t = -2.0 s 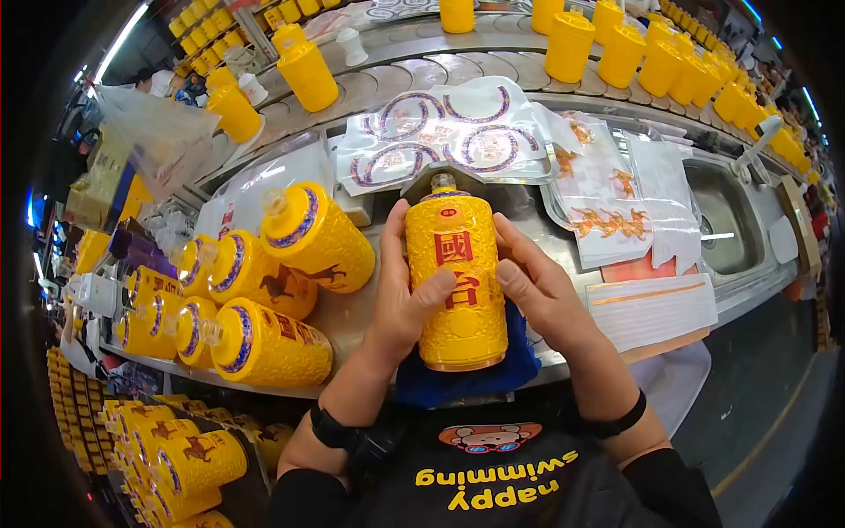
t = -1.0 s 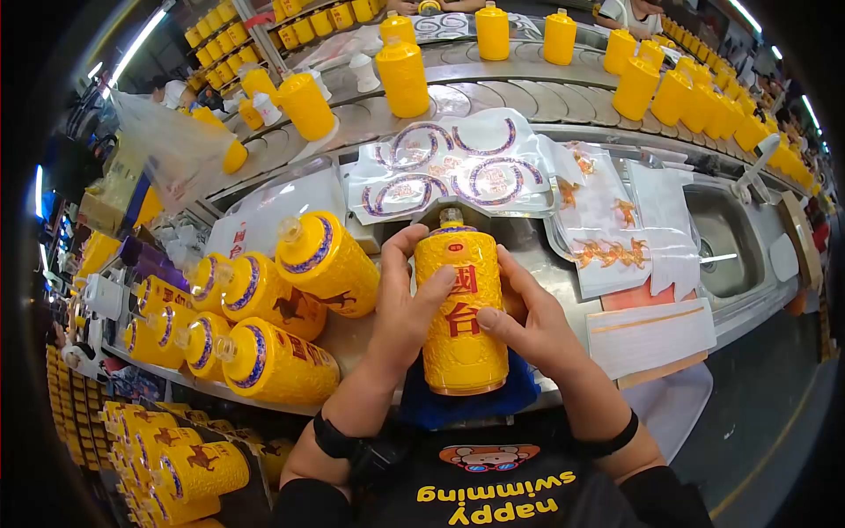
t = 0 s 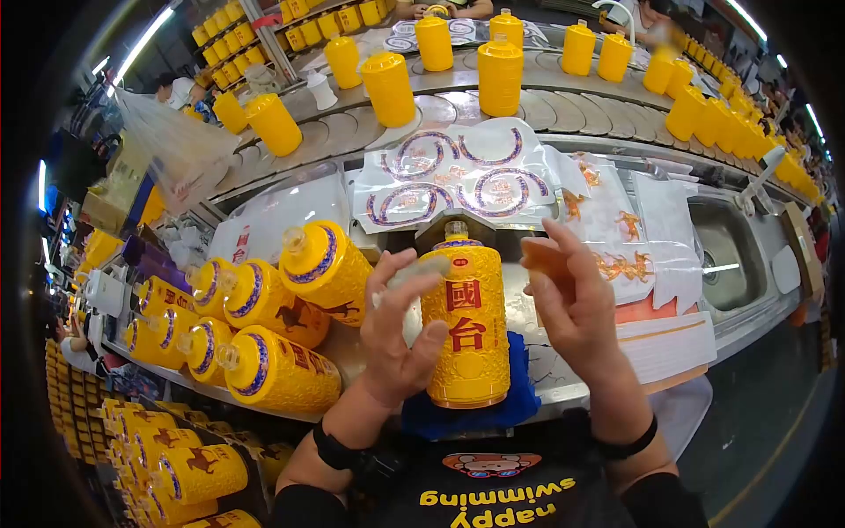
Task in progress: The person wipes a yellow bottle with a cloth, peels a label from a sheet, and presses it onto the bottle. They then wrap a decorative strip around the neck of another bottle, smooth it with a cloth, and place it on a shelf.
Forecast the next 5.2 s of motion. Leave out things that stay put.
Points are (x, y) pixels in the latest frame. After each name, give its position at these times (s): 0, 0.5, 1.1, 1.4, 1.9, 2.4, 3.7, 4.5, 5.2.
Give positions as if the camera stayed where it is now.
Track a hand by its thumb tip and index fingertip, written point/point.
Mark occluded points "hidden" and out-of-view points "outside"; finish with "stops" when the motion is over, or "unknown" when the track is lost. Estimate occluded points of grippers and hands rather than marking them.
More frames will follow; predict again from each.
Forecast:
yellow-orange squeegee card: (543, 259) (501, 219) (507, 240) (514, 265) (513, 272) (488, 271) (523, 330) (538, 341) (532, 384)
left hand: (446, 323)/(437, 279) (458, 351)/(458, 320) (428, 296)/(429, 276) (452, 260)/(446, 245) (456, 254)/(446, 245) (451, 260)/(441, 245) (436, 318)/(410, 262) (494, 373)/(501, 316) (475, 397)/(421, 322)
right hand: (530, 282)/(545, 228) (498, 199)/(498, 175) (509, 219)/(512, 198) (510, 242)/(514, 220) (511, 248)/(516, 226) (492, 250)/(492, 230) (530, 309)/(534, 296) (551, 317)/(551, 304) (539, 389)/(546, 368)

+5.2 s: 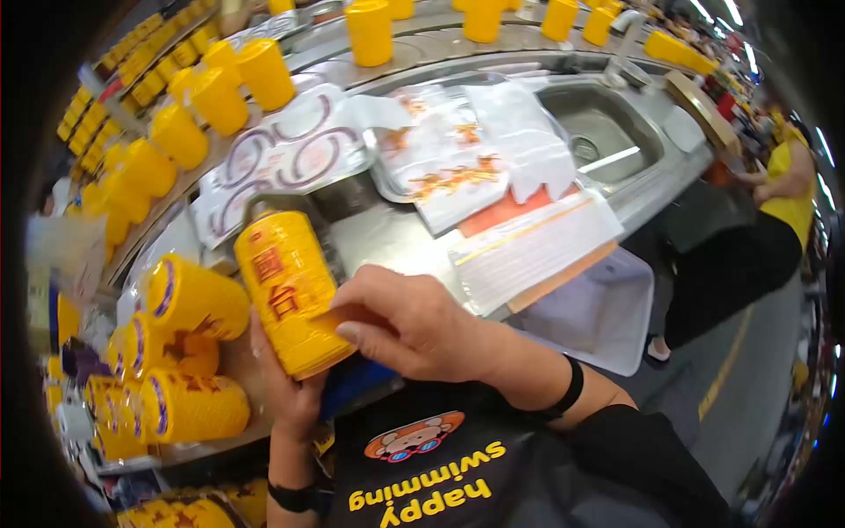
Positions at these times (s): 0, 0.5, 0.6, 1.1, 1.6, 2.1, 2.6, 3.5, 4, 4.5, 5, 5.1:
yellow bottle with red characters: (291, 290) (295, 293) (296, 297) (297, 304) (294, 300) (293, 295) (315, 254) stops
yellow-orange squeegee card: (337, 325) hidden hidden hidden hidden hidden hidden hidden (598, 110) (723, 251) (628, 334) (655, 303)
white cover sheet: (526, 139) (526, 139) (526, 139) (526, 139) (526, 139) (526, 139) (530, 140) (557, 114) (571, 68) (755, 206) (629, 297) (654, 284)
left hand: (329, 360)/(260, 308) (307, 363)/(260, 302) (316, 359)/(255, 305) (312, 367)/(254, 315) (311, 369)/(252, 315) (312, 365)/(255, 310) (536, 243)/(534, 206) (546, 125)/(539, 124) (515, 118)/(479, 93) (522, 138)/(506, 128) (559, 137)/(536, 112) (568, 141)/(543, 104)
right hand: (351, 328)/(343, 303) (536, 124)/(537, 122) (536, 110)/(545, 108) (525, 83)/(526, 80) (526, 150)/(523, 144) (583, 179)/(580, 171) (571, 164)/(573, 167) (573, 133)/(568, 118) (591, 75)/(588, 74) (738, 230)/(731, 215) (639, 309)/(642, 310) (665, 277)/(666, 269)

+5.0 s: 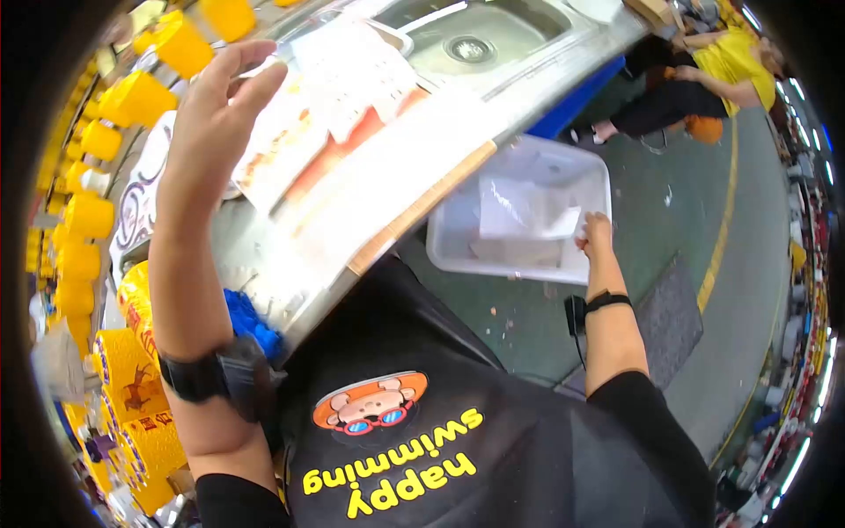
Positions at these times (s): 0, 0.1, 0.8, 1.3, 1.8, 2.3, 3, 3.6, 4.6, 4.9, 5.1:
yellow bottle with red characters: (137, 301) (137, 301) (137, 301) (137, 301) (150, 340) stops
yellow-orange squeegee card: (582, 242) (601, 203) hidden hidden hidden hidden hidden hidden hidden hidden hidden
white cover sheet: (528, 211) (487, 204) hidden hidden hidden hidden hidden hidden hidden hidden hidden
left hand: (278, 68)/(271, 51) (222, 90)/(214, 61) (128, 418)/(120, 395) (148, 385)/(136, 364) (208, 380)/(154, 349) (172, 374)/(146, 343) (165, 384)/(144, 336) (162, 390)/(146, 339) stops
right hand: (587, 211)/(593, 211) (606, 169)/(605, 160) (358, 22)/(365, 17) (474, 56)/(476, 46) (279, 58)/(298, 45) (178, 367)/(184, 357) (186, 360)/(191, 344) stops

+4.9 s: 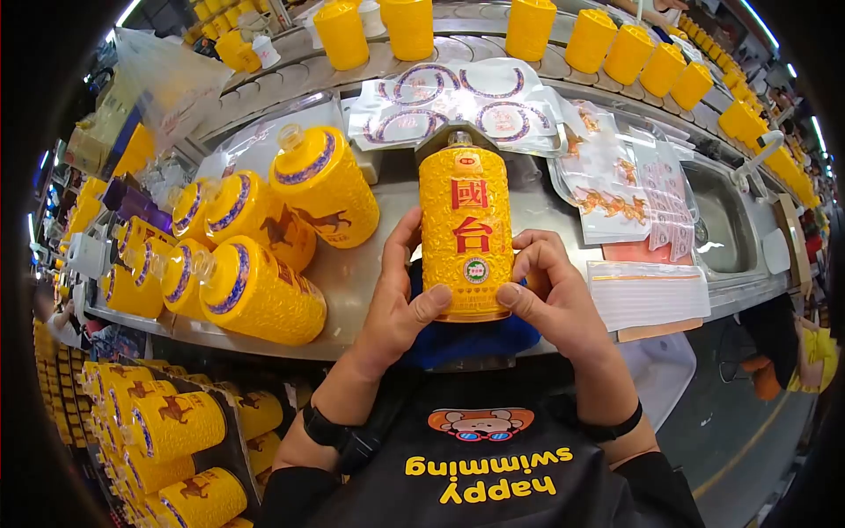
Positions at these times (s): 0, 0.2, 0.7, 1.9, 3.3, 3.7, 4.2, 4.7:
yellow bottle with red characters: (466, 232) (467, 232) (467, 231) (467, 234) (458, 237) (469, 233) (481, 231) (501, 237)
yellow-orange squeegee card: hidden hidden hidden (504, 307) (516, 296) (545, 299) (551, 273) (540, 261)
left hand: (449, 290)/(421, 212) (451, 293)/(421, 211) (457, 292)/(421, 213) (468, 322)/(445, 250) (450, 340)/(467, 318) (460, 313)/(471, 269) (488, 330)/(450, 233) (495, 353)/(449, 226)
right hand: (497, 293)/(517, 280) (498, 294)/(518, 281) (499, 295)/(513, 275) (511, 277)/(519, 257) (517, 263)/(519, 249) (554, 270)/(554, 258) (565, 242)/(556, 234) (543, 228)/(537, 217)

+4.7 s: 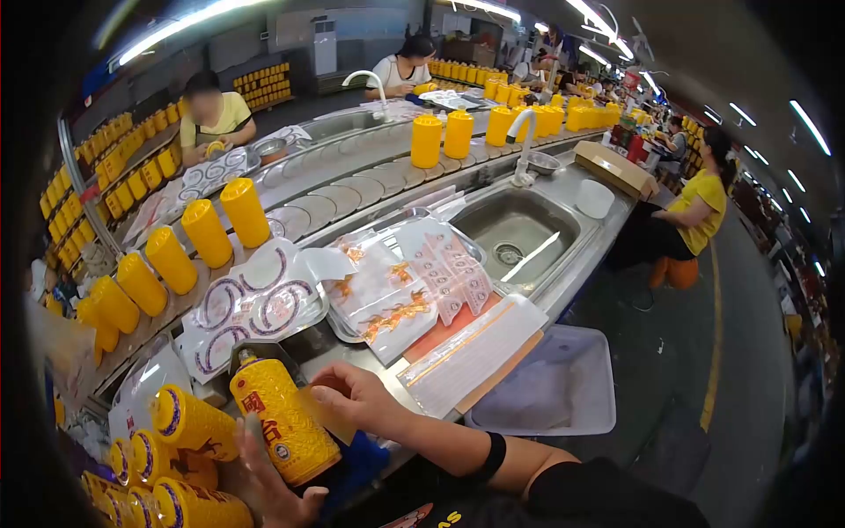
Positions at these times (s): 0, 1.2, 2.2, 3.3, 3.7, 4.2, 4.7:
yellow bottle with red characters: (283, 420) (275, 421) (259, 420) (275, 421) stops
yellow-orange squeegee card: (330, 413) (310, 397) (280, 353) (308, 409) (344, 436) hidden hidden
round green and white label: (280, 451) (288, 447) (282, 443) (296, 441) stops
left hand: (322, 490)/(252, 429) (318, 471)/(244, 437) (284, 458)/(250, 401) (256, 447)/(240, 410) (280, 458)/(247, 415) (283, 455)/(247, 411) (275, 460)/(244, 415)
right hand: (314, 394)/(312, 385) (295, 379)/(297, 371) (267, 338)/(270, 330) (293, 390)/(293, 381) (334, 419)/(335, 410) (357, 450)/(320, 446) (352, 451)/(319, 450)

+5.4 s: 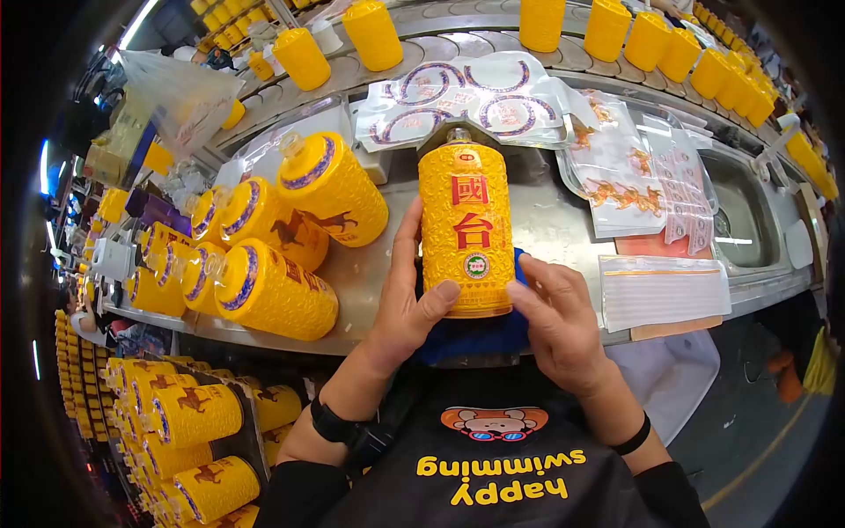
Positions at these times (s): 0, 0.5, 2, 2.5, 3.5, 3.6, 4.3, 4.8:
yellow-orange squeegee card: hidden (518, 305) (545, 301) (539, 308) hidden hidden hidden hidden
round green and white label: (475, 265) (475, 265) (482, 267) (475, 265) (452, 266) stops
left hand: (459, 282)/(420, 202) (468, 280)/(425, 200) (486, 330)/(464, 244) (496, 334)/(526, 319) (466, 311)/(415, 238) (467, 311)/(416, 238) (481, 292)/(429, 205) (482, 294)/(430, 202)
right hand: (534, 304)/(517, 279) (534, 280)/(534, 260) (549, 287)/(556, 264) (542, 281)/(543, 257) (529, 320)/(508, 293) (518, 328)/(493, 304) (537, 316)/(518, 290) (536, 316)/(517, 289)

